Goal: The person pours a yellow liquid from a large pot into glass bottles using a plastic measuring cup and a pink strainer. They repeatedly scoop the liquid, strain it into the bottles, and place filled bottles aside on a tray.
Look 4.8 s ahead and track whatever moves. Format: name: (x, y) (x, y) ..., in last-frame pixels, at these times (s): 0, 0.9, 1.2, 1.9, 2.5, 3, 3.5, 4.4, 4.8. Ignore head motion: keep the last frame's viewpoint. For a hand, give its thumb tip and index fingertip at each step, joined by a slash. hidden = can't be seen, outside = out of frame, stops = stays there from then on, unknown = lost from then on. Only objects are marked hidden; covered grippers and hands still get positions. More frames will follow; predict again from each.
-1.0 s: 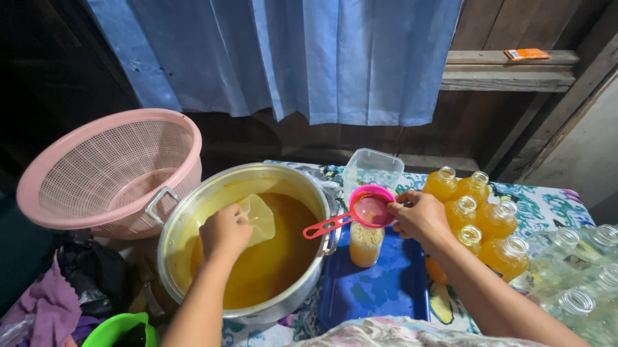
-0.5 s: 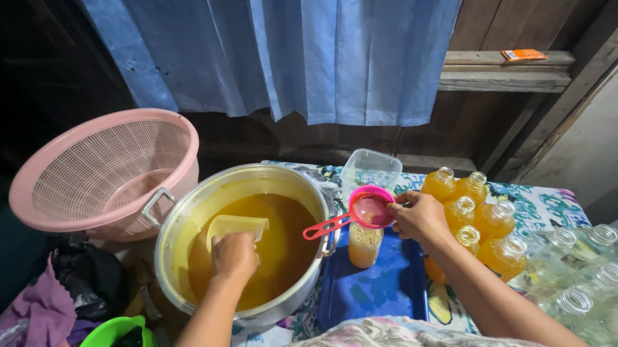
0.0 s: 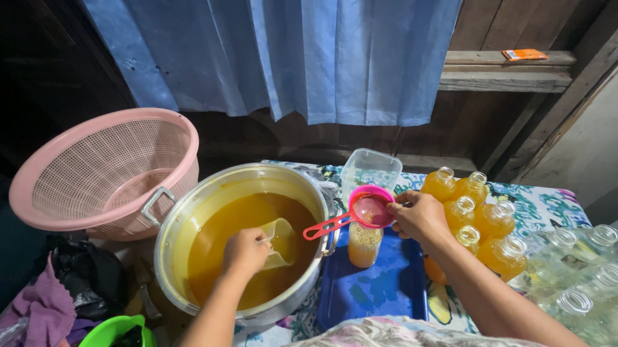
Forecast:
translucent plastic measuring cup: (275, 244) (292, 200) (310, 194) (327, 202) (332, 200) stops
left hand: (268, 242)/(267, 245) (273, 177)/(272, 184) (298, 166)/(295, 171) (319, 170)/(321, 176) (325, 168)/(328, 171) (326, 169)/(329, 172) (329, 171)/(330, 172) stops

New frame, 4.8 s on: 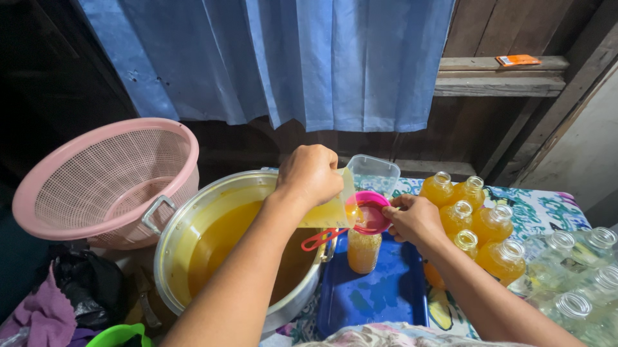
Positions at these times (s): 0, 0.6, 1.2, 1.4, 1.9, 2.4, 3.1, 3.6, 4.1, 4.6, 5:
translucent plastic measuring cup: (330, 204) (331, 204) (335, 203) (336, 204) (338, 206) (339, 208) (330, 195) (322, 188) (335, 194) (310, 185) (308, 185)
pink strainer with funnel: (368, 213) (368, 213) (367, 214) (368, 214) (368, 214) (369, 214) (370, 215) (370, 218) (369, 214) (367, 212) (388, 206)
left hand: (326, 178)/(328, 181) (329, 177)/(331, 180) (331, 176)/(334, 178) (333, 177)/(336, 178) (339, 177)/(342, 177) (344, 178)/(349, 176) (359, 180)/(361, 176) (362, 184)/(362, 180) (342, 171)/(344, 172) (283, 166)/(283, 178) (278, 169)/(273, 183)
right hand: (385, 208)/(390, 207) (385, 209)/(389, 207) (383, 208)/(388, 208) (383, 208)/(389, 207) (384, 208)/(389, 206) (385, 208)/(389, 207) (384, 209)/(389, 206) (384, 208)/(389, 206) (383, 208)/(388, 208) (386, 209)/(389, 208) (410, 202)/(411, 201)

